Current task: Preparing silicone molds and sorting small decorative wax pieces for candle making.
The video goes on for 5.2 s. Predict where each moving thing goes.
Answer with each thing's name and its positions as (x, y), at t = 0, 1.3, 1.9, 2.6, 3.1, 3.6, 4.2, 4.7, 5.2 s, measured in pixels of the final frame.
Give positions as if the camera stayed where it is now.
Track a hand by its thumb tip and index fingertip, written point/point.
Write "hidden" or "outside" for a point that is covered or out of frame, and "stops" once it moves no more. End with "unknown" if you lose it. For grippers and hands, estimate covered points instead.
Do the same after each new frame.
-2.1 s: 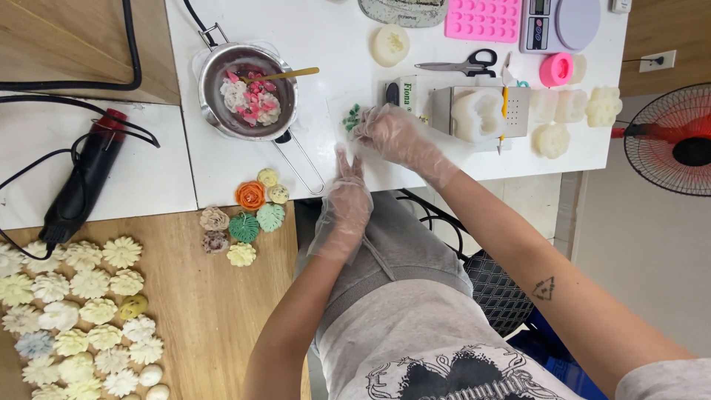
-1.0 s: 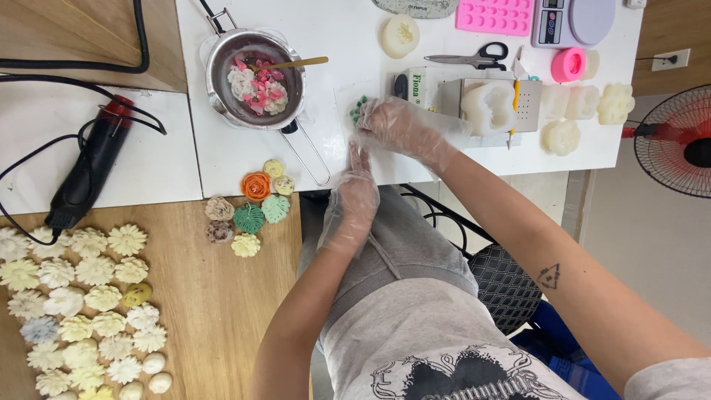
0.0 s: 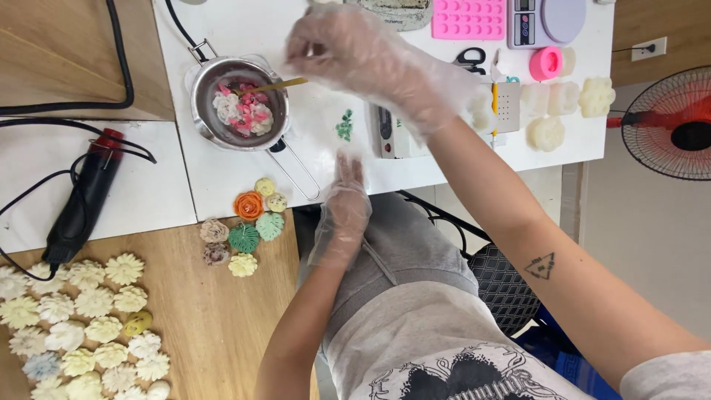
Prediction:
right hand: (291, 66)/(297, 62) (338, 144)/(337, 128) (348, 143)/(345, 128) (350, 128)/(347, 121) (341, 143)/(341, 134) (350, 131)/(348, 119) (350, 133)/(351, 110) (352, 139)/(352, 108) (358, 114)/(355, 98)

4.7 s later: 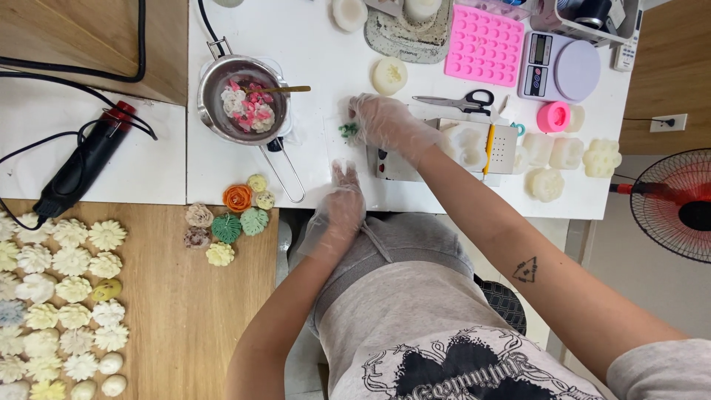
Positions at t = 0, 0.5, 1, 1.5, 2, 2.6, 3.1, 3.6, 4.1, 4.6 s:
left hand: (349, 191)/(345, 164) (347, 190)/(346, 163) (347, 190)/(343, 162) (347, 190)/(344, 163) (346, 189)/(343, 162) (346, 189)/(345, 162) (347, 194)/(344, 162) (348, 189)/(345, 162) (346, 189)/(348, 164) (347, 198)/(342, 179)
right hand: (354, 144)/(358, 116) (364, 124)/(363, 109) (349, 131)/(350, 111) (351, 131)/(350, 114) (350, 141)/(355, 124) (350, 139)/(358, 122) (338, 136)/(350, 113) (342, 152)/(352, 116) (349, 146)/(349, 116) (348, 154)/(323, 120)

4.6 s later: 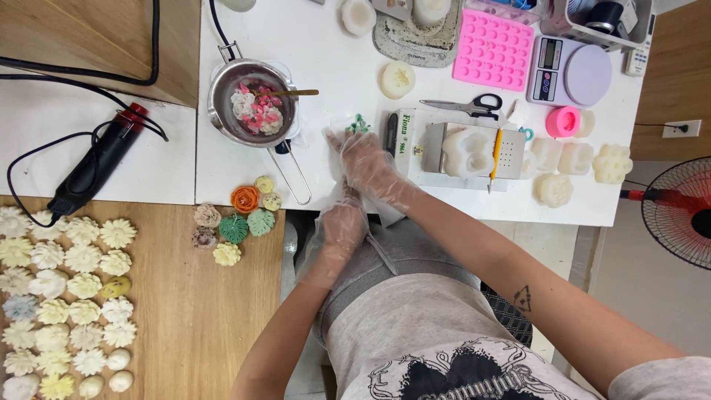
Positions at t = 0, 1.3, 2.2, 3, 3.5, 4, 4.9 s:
small gold spoon: (289, 93) (289, 93) (289, 93) (293, 76) (296, 64) (268, 64) (263, 91)
left hand: (352, 205)/(347, 186) (335, 218)/(333, 194) (331, 224)/(320, 193) (322, 237)/(310, 226) unknown
right hand: (353, 162)/(329, 128) (298, 119)/(286, 103) (358, 167)/(336, 136) (292, 75)/(303, 64) (300, 64)/(307, 58) (270, 37)/(270, 52) (271, 88)/(267, 86)

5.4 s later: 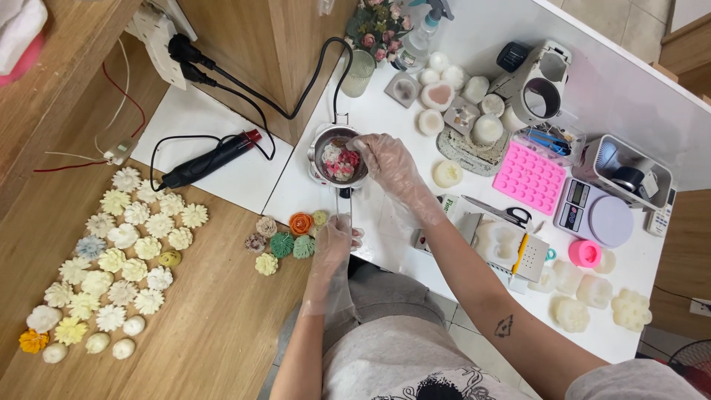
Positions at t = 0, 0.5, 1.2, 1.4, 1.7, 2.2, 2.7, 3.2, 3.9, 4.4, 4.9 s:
small gold spoon: (349, 148) (363, 141) (433, 185) (429, 191) (422, 196) (415, 165) (356, 160) (356, 160) (356, 160) (356, 160) (371, 158)
right hand: (361, 145)/(355, 143) (380, 127)/(369, 135) (454, 180)/(442, 188) (443, 186)/(437, 190) (430, 200)/(429, 199) (438, 165)/(426, 166) (425, 162)/(427, 163) (408, 184)/(421, 177) (425, 171)/(428, 169) (414, 196)/(418, 191) (383, 165)/(384, 155)

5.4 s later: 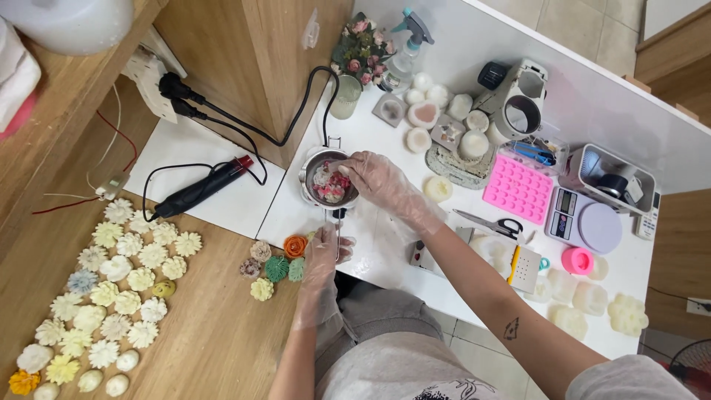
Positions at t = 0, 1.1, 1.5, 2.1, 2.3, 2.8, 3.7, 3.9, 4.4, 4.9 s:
small gold spoon: (339, 168) (346, 172) (350, 182) (346, 178) (337, 187) (341, 182) (357, 169) (364, 169) stops
steel melting pot with long handle: (330, 179) (330, 181) (330, 180) (327, 180) (325, 179) (325, 178) (329, 173) (345, 161) stops
left hand: (330, 224)/(341, 228) (325, 225)/(343, 242) (324, 222)/(343, 244) (325, 224)/(341, 243) (323, 224)/(339, 244) (320, 224)/(336, 243) (318, 223)/(325, 236) (305, 247)/(288, 243) (349, 230)/(347, 222) (421, 273)/(418, 216)
right hand: (343, 170)/(339, 166) (357, 159)/(355, 163) (359, 164)/(349, 174) (356, 172)/(353, 172) (352, 181)/(349, 182) (356, 177)/(349, 179) (363, 171)/(366, 163) (373, 183)/(386, 168) (424, 235)/(431, 221) (497, 255)/(500, 249)

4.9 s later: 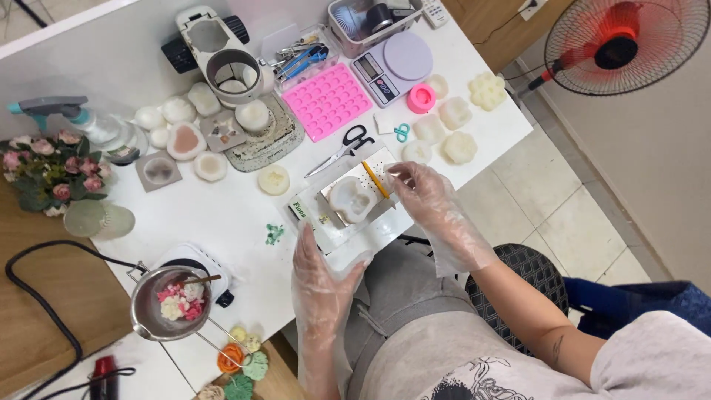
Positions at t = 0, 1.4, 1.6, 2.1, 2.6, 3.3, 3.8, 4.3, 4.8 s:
large translucent white silicone mold: (351, 199) hidden hidden hidden (264, 231) (292, 189) (130, 395) outside (154, 390)
yellow craft knife: (377, 182) (377, 182) (377, 182) (377, 182) (381, 171) (372, 129) (271, 294) (210, 373) (201, 372)
left hand: (359, 261)/(306, 226) (153, 288)/(141, 286) (156, 297)/(143, 294) (147, 309)/(134, 314) (297, 237)/(201, 219) (259, 252)/(222, 191) outside/(53, 375) outside (100, 393)/(135, 347)
right hand: (393, 182)/(391, 170) (310, 233)/(291, 229) (331, 211)/(316, 206) (378, 172)/(370, 166) (382, 184)/(389, 168) (386, 145)/(371, 137) (290, 293)/(259, 285) (230, 370)/(208, 358) (231, 358)/(209, 355)

